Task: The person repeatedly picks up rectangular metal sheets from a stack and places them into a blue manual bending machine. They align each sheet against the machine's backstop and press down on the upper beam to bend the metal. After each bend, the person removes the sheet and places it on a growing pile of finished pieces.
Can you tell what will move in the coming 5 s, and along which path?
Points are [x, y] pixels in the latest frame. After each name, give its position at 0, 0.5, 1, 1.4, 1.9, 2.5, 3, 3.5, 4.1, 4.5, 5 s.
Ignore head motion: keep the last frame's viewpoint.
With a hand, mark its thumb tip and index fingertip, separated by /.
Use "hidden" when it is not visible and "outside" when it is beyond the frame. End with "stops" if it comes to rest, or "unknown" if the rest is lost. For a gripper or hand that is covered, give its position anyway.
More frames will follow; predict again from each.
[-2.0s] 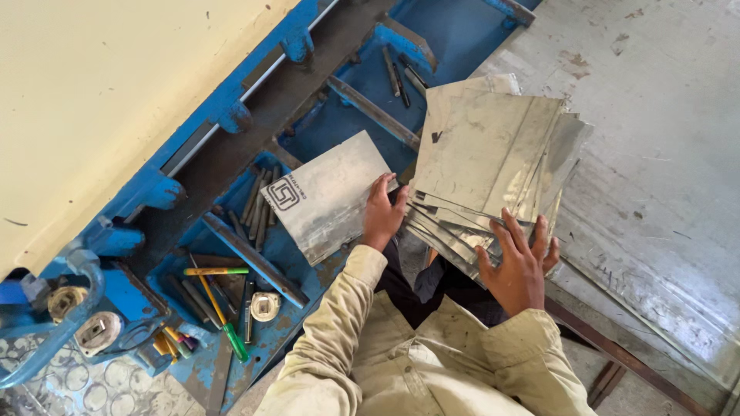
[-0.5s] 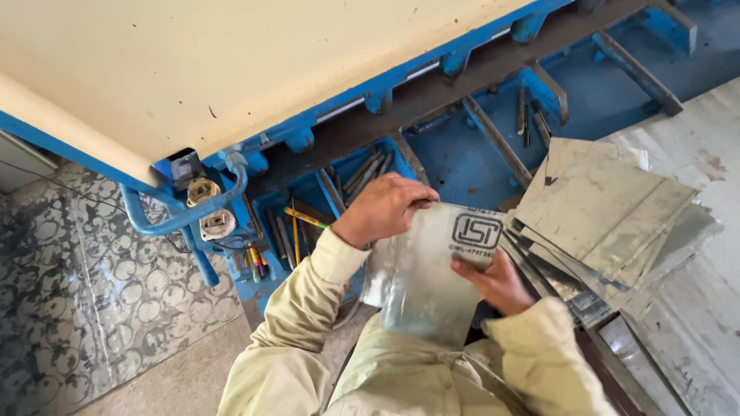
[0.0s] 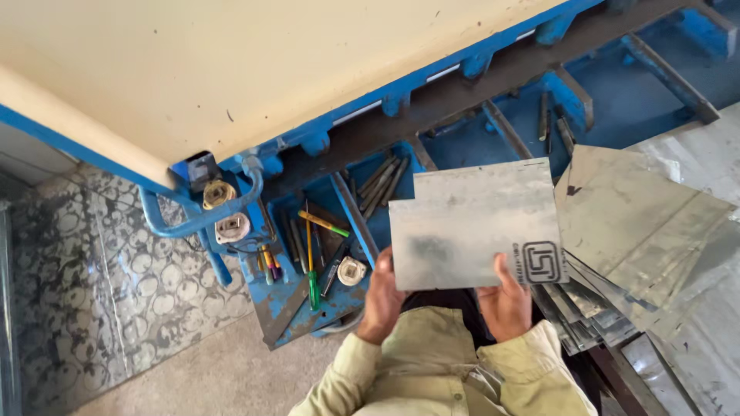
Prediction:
notched metal sheet with ISI logo: [476, 226] [454, 192] [424, 134] [423, 126] [428, 121] stops
left hand: [386, 260]/[401, 243] [403, 230]/[402, 218] [388, 160]/[380, 155] [407, 174]/[390, 149] [406, 165]/[395, 141] [406, 160]/[393, 138] stops
right hand: [502, 256]/[495, 240] [483, 217]/[472, 216] [460, 162]/[475, 163] [471, 145]/[457, 112] [472, 135]/[463, 103] [470, 128]/[473, 97] stops

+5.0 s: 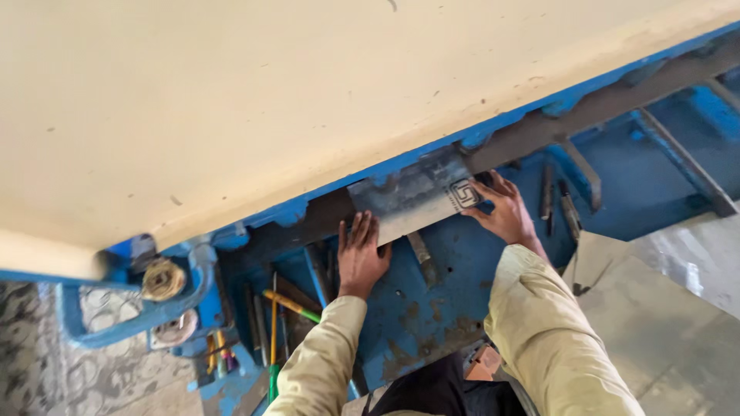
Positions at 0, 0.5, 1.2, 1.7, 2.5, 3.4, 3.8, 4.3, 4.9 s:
notched metal sheet with ISI logo: [414, 195] [415, 196] [413, 198] [404, 229] [413, 242] [426, 202] [428, 198] [430, 196] [429, 192]
left hand: [388, 242]/[375, 218] [389, 242]/[375, 218] [376, 246]/[373, 221] [405, 300]/[395, 279] [372, 249]/[360, 243] [425, 257]/[398, 227] [416, 243]/[408, 221] [415, 239]/[408, 217] [416, 234]/[406, 214]
right hand: [463, 213]/[472, 179] [464, 214]/[473, 181] [463, 217]/[473, 182] [455, 243]/[453, 195] [424, 330]/[413, 270] [480, 247]/[478, 212] [483, 237]/[485, 201] [481, 235]/[486, 197] [480, 230]/[483, 194]

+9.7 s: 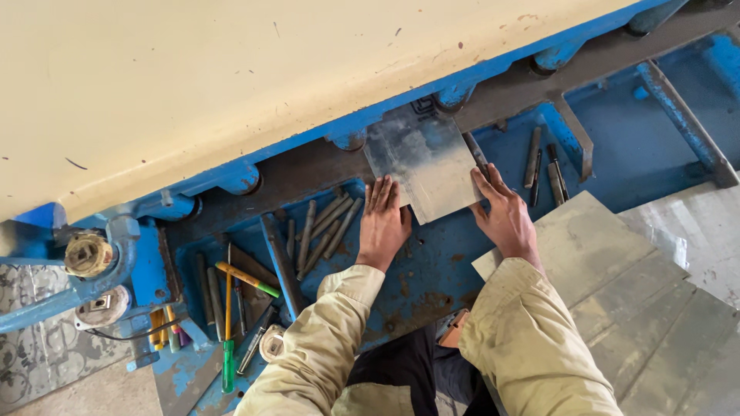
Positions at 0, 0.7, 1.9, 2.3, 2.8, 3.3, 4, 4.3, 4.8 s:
notched metal sheet with ISI logo: [421, 162] [421, 162] [696, 314] outside outside outside stops
plain creased metal sheet: [580, 254] [580, 254] [580, 254] [577, 265] [529, 266] [455, 296] [414, 275] [425, 218] [420, 185]
left hand: [402, 205]/[393, 181] [402, 206]/[393, 183] [488, 296]/[470, 256] [520, 242]/[504, 221] [461, 270]/[463, 256] [368, 317]/[380, 300] [372, 335]/[369, 320] [357, 281]/[336, 240] [392, 248]/[400, 226]
right hand: [473, 207]/[475, 168] [472, 210]/[474, 170] [695, 350]/[698, 340] outside outside [518, 373]/[519, 335] [446, 329]/[460, 310] [501, 208]/[498, 198] [463, 178]/[470, 148]

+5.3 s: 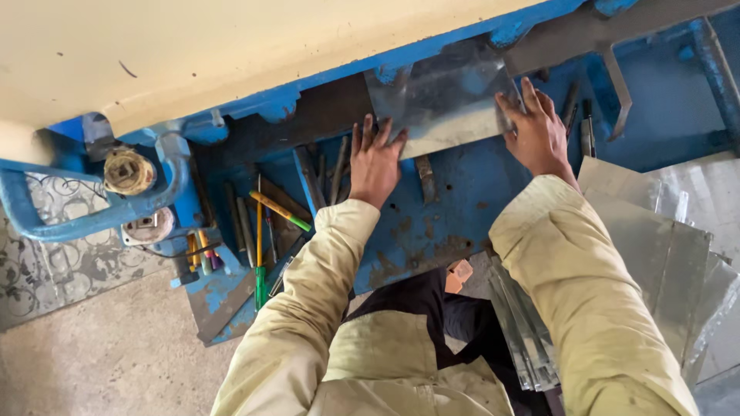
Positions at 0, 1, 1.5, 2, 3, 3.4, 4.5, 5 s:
plain creased metal sheet: [442, 102] [442, 95] [435, 95] [432, 93] [428, 93] [423, 93] [420, 96] [432, 176]
left hand: [387, 156]/[404, 130] [404, 145]/[399, 114] [402, 147]/[398, 116] [396, 143]/[395, 113] [397, 142]/[401, 113] [396, 143]/[400, 115] [408, 160]/[412, 130] [437, 286]/[437, 256]
right hand: [512, 134]/[498, 97] [488, 113]/[505, 81] [488, 113]/[505, 81] [485, 114]/[505, 78] [486, 114]/[507, 80] [484, 118]/[505, 85] [494, 129]/[516, 96] [451, 229]/[452, 216]

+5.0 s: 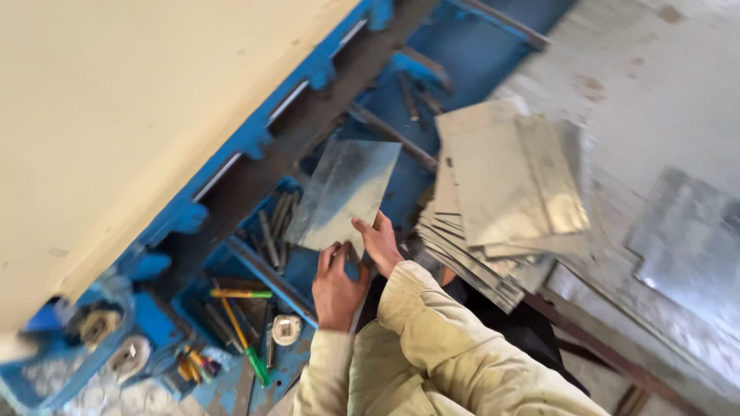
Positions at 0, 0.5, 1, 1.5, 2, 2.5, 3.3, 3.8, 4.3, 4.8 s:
plain creased metal sheet: [343, 196] [641, 237] [661, 238] [661, 238] [661, 238] hidden hidden hidden hidden hidden
creased metal sheet with small edge nick: [517, 181] [517, 181] [513, 171] [410, 212] [276, 221] [278, 201] [245, 182] stops
left hand: [362, 260]/[345, 240] [427, 249]/[415, 233] [480, 221]/[460, 229] [390, 260]/[400, 264] [338, 256]/[342, 253] [272, 258]/[267, 239] [241, 233]/[229, 213] [253, 241]/[235, 212] stops
right hand: [355, 218]/[353, 210] [697, 295]/[689, 293] [724, 271]/outside [428, 303]/[411, 283] [330, 209]/[325, 205] [332, 173]/[327, 169] [281, 189]/[288, 150] [270, 191]/[286, 158] stops

